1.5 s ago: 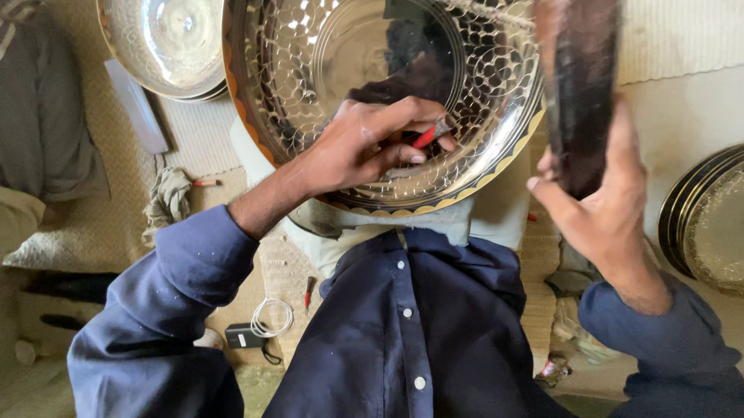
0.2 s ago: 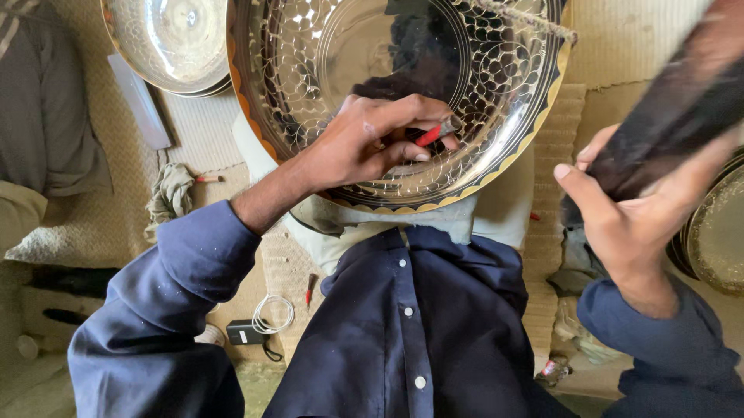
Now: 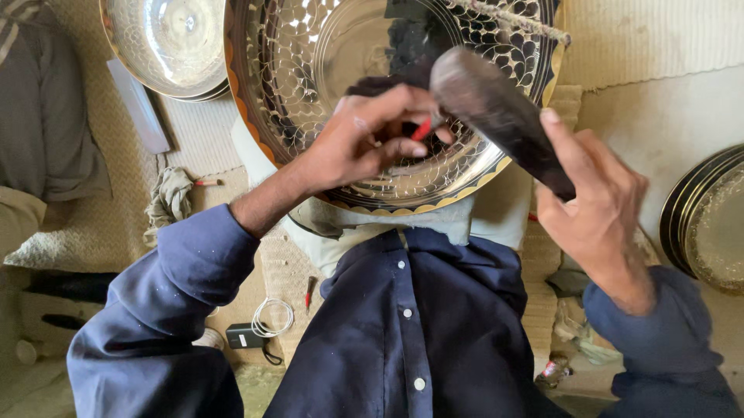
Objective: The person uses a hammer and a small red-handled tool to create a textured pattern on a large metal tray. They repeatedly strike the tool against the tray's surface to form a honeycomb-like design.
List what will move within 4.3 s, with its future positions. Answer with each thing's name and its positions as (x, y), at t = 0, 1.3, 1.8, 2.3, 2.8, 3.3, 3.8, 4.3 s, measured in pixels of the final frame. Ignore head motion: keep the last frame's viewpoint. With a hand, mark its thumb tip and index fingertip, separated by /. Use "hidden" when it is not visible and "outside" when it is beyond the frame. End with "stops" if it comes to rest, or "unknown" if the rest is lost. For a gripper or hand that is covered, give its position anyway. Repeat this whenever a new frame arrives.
dark wooden mallet: (509, 122) (528, 100) (520, 100) (515, 109) (507, 104) (515, 94) (514, 112) (602, 133)
left hand: (423, 147)/(439, 113) (426, 136)/(445, 92) (422, 134)/(445, 94) (427, 137)/(446, 94) (418, 143)/(441, 98) (418, 139)/(446, 97) (417, 137)/(434, 97) (429, 137)/(428, 90)
right hand: (550, 173)/(566, 122) (564, 156)/(591, 91) (560, 152)/(593, 70) (564, 147)/(601, 76) (557, 144)/(586, 75) (560, 145)/(577, 76) (560, 152)/(578, 90) (518, 187)/(568, 159)

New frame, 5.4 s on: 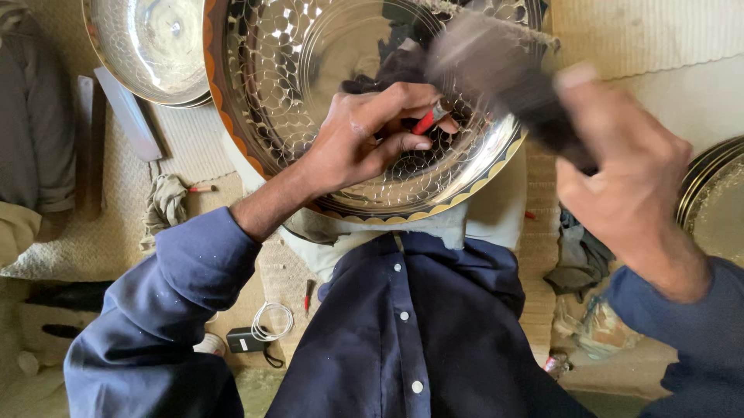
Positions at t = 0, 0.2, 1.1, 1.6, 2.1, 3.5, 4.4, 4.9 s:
dark wooden mallet: (521, 93) (515, 101) (565, 81) (520, 115) (539, 102) (533, 106) (583, 172) (652, 167)
small red-handled chisel: (425, 121) (425, 121) (427, 125) (427, 128) (419, 123) (421, 131) (415, 177) (417, 179)
left hand: (428, 147)/(436, 96) (428, 146)/(439, 103) (426, 147)/(439, 101) (423, 148)/(439, 104) (417, 145)/(428, 99) (417, 147)/(434, 102) (406, 199)/(426, 148) (408, 200)/(430, 155)
right hand: (565, 143)/(584, 77) (562, 138)/(589, 73) (564, 149)/(593, 66) (570, 149)/(578, 84) (578, 138)/(603, 86) (564, 157)/(557, 88) (513, 219)/(556, 194) (553, 225)/(627, 184)

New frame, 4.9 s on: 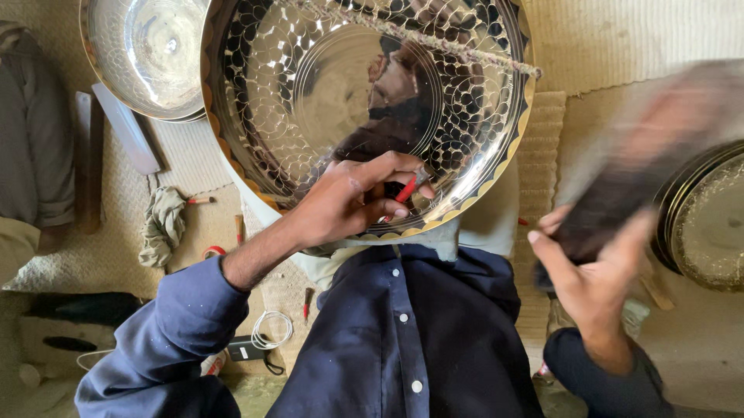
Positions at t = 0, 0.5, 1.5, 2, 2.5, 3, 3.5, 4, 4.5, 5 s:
dark wooden mallet: (634, 174) (545, 182) (512, 183) (534, 177) (567, 158) (557, 163) (611, 174) (537, 179) (527, 171) (588, 120)
small red-handled chisel: (408, 189) (412, 175) (416, 189) (418, 190) (422, 188) (423, 186) (425, 193) (422, 172) stops
left hand: (400, 210)/(419, 165) (409, 200)/(421, 153) (407, 208)/(430, 159) (411, 206)/(436, 163) (415, 208)/(439, 164) (414, 207)/(436, 167) (411, 204)/(446, 170) (418, 195)/(432, 151) (417, 192)/(418, 149) (421, 195)/(423, 149)
right hand: (541, 230)/(610, 191) (527, 235)/(570, 177) (539, 231)/(562, 167) (535, 235)/(557, 166) (534, 232)/(557, 166) (530, 235)/(560, 168) (556, 226)/(644, 182) (538, 227)/(568, 176) (557, 213)/(567, 160) (557, 203)/(583, 144)

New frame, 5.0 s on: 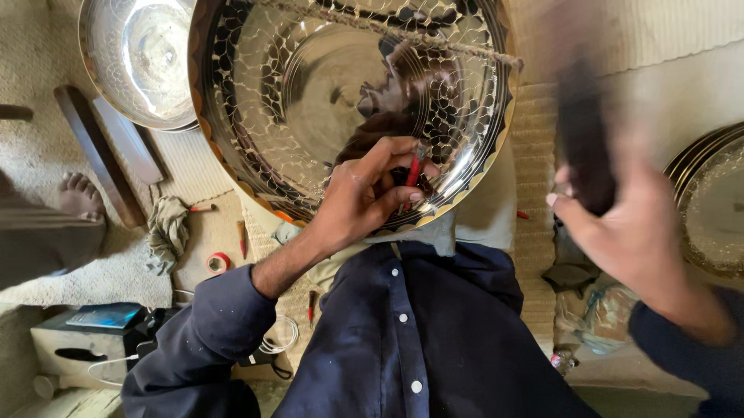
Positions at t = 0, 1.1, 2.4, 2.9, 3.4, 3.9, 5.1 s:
dark wooden mallet: (581, 110) (505, 148) (524, 135) (517, 134) (500, 141) (498, 136) (575, 83)
right hand: (553, 195)/(576, 135) (557, 192)/(559, 123) (552, 200)/(555, 126) (554, 197)/(573, 117) (548, 203)/(563, 114) (547, 199)/(566, 114) (547, 197)/(560, 109)

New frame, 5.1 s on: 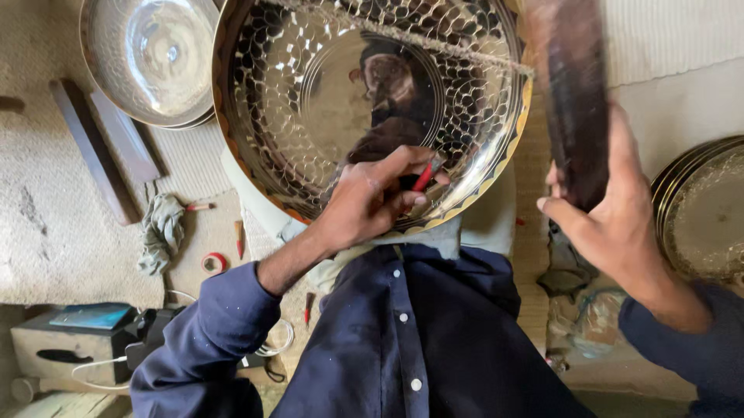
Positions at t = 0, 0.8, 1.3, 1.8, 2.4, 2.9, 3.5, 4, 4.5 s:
dark wooden mallet: (575, 99) (503, 168) (544, 148) (538, 171) (601, 227) (600, 203) (618, 116) (533, 96) (499, 89)
small red-handled chisel: (424, 178) (424, 184) (424, 187) (400, 177) (400, 167) (400, 159) (414, 161) stops
left hand: (423, 201)/(432, 157) (422, 202)/(434, 164) (419, 203)/(437, 163) (411, 198)/(417, 159) (408, 398)/(405, 364) (409, 179)/(400, 137) (420, 184)/(411, 136) stops
right hand: (546, 207)/(561, 123) (547, 213)/(552, 137) (544, 219)/(548, 146) (523, 218)/(566, 169) (505, 219)/(579, 195) (500, 225)/(553, 195) (545, 202)/(590, 174) (549, 173)/(571, 88) (545, 150)/(531, 82)

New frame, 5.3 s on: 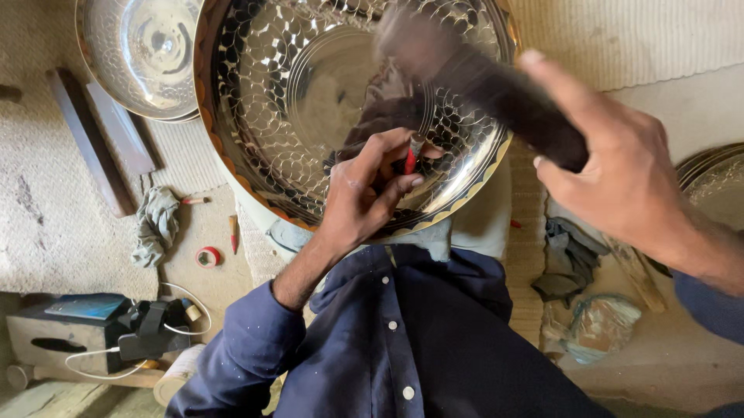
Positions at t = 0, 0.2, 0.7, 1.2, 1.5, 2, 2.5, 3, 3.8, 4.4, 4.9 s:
dark wooden mallet: (494, 88) (482, 121) (481, 124) (570, 78) (523, 93) (492, 100) (501, 139) (497, 128) (485, 137) (559, 77) (578, 77)
right hand: (544, 152)/(525, 77) (543, 152)/(529, 80) (545, 169)/(521, 104) (587, 136)/(639, 67) (549, 161)/(577, 78) (538, 162)/(545, 78) (550, 169)/(533, 100) (560, 176)/(537, 118) (532, 168)/(530, 116) (535, 169)/(552, 91) (537, 167)/(562, 86)

